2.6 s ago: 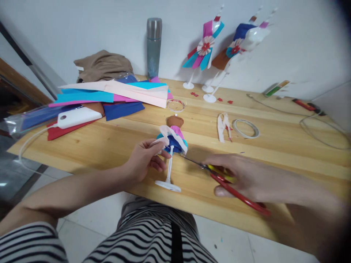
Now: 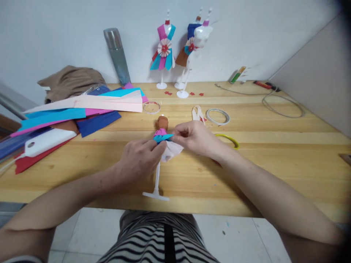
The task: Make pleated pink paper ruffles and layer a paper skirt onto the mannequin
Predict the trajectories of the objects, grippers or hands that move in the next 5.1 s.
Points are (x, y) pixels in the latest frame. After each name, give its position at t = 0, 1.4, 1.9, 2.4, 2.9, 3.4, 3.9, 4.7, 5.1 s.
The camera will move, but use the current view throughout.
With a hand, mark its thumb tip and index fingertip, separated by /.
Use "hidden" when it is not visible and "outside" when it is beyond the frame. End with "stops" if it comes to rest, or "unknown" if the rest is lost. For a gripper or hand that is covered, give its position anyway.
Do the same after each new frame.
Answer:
pale pink pleated paper ruffle: (172, 150) (174, 145) (176, 144) (175, 143) (175, 141) (170, 137) (167, 138) (169, 145) (167, 147)
left hand: (157, 153)/(162, 151) (163, 141)/(163, 144) (160, 144)/(164, 144) unknown
right hand: (171, 138)/(182, 144) (168, 143)/(168, 137) (168, 135)/(173, 139) (169, 135)/(173, 137) (177, 124)/(168, 134) (171, 141)/(163, 132) (175, 140)/(162, 130) (172, 139)/(164, 137) (171, 141)/(160, 134)

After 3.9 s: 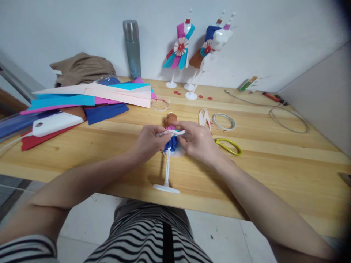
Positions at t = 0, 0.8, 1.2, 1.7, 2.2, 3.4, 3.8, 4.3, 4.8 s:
pale pink pleated paper ruffle: (175, 134) (175, 141) (173, 142) (171, 144) (171, 147) (169, 153) (170, 153) (172, 153) (172, 147)
left hand: (171, 136)/(165, 146) (167, 148)/(172, 136) (169, 148)/(174, 133) (165, 147)/(170, 127) (165, 152)/(169, 131) (163, 158)/(173, 134) (160, 156)/(172, 135) (159, 148)/(166, 135) (158, 142)/(157, 149)
right hand: (181, 137)/(170, 126) (179, 135)/(171, 133) (179, 138)/(169, 129) (177, 139)/(174, 142) (178, 145)/(178, 147) (169, 147)/(169, 150) (173, 145)/(169, 150) (172, 145)/(173, 149) (176, 141)/(171, 146)

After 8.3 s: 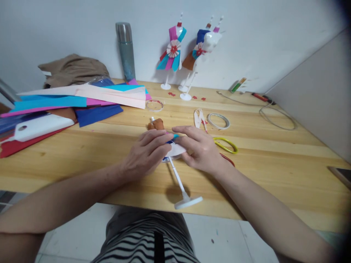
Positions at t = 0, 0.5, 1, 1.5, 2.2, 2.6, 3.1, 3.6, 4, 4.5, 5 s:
pale pink pleated paper ruffle: (175, 150) (175, 151) (173, 150) (174, 151) (173, 152) (171, 151) (171, 152) (171, 150) (169, 152) stops
left hand: (163, 151)/(171, 152) (168, 158)/(173, 153) (165, 152)/(168, 146) (164, 148)/(169, 147) (166, 149)/(169, 148) (167, 149)/(171, 149) (167, 148)/(167, 150) (168, 150)/(164, 157) (163, 145)/(160, 148) (169, 145)/(163, 151) (164, 144)/(159, 150)
right hand: (180, 146)/(173, 144) (178, 147)/(172, 144) (175, 147)/(172, 144) (175, 146)/(172, 144) (175, 148)/(172, 147) (171, 147)/(172, 150) (171, 149)/(171, 150) (172, 149)/(171, 150) (172, 151)/(171, 150) (172, 151)/(175, 153) (172, 153)/(173, 154)

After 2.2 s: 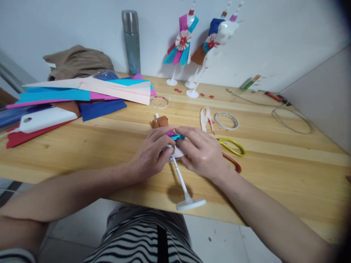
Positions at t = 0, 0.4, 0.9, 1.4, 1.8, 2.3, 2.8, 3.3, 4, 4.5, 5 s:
left hand: (169, 148)/(173, 148) (170, 148)/(174, 148) (171, 148)/(171, 149) (172, 150)/(168, 156) (166, 144)/(164, 146) (173, 144)/(166, 150) (168, 143)/(163, 149) (164, 141)/(160, 151) (161, 135)/(160, 141) (166, 143)/(163, 148) (170, 155)/(172, 149)
right hand: (179, 147)/(176, 146) (175, 147)/(176, 149) (174, 149)/(174, 149) (175, 148)/(175, 150) (175, 150)/(174, 149) (176, 151)/(179, 152) (175, 153)/(176, 154) (177, 151)/(179, 153) (175, 149)/(174, 150) (175, 147)/(172, 146) (175, 147)/(172, 147)

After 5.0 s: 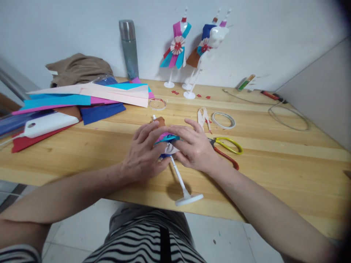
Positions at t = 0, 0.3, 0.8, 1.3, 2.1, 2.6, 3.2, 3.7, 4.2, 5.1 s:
left hand: (168, 154)/(169, 148) (166, 147)/(168, 147) (164, 144)/(163, 150) (160, 143)/(160, 148) (162, 142)/(162, 147) (163, 145)/(165, 145) (164, 144)/(166, 145) (166, 146)/(170, 142) (167, 144)/(172, 145) (166, 147)/(171, 146)
right hand: (173, 147)/(170, 147) (174, 147)/(169, 145) (177, 144)/(168, 140) (175, 142)/(170, 140) (172, 145)/(166, 141) (172, 144)/(169, 139) (171, 144)/(169, 146) (172, 144)/(169, 144) (175, 147)/(168, 144) (179, 143)/(170, 137)

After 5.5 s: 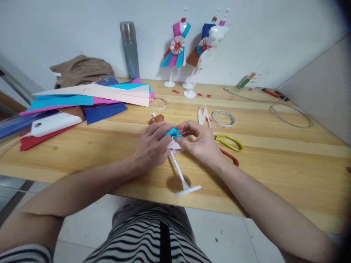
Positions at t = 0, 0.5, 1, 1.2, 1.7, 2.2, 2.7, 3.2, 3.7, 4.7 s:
pale pink pleated paper ruffle: (175, 145) (178, 144) (177, 144) (176, 147) (175, 146) (175, 146) (176, 143) (177, 143) (177, 143) (176, 137)
right hand: (176, 138)/(176, 132) (180, 132)/(180, 131) (178, 134)/(180, 139) (175, 140)/(172, 136) (177, 139)/(173, 130) (178, 138)/(173, 126) (182, 134)/(183, 135) (185, 137)/(186, 140) (183, 137)/(180, 138) (176, 137)/(173, 130)

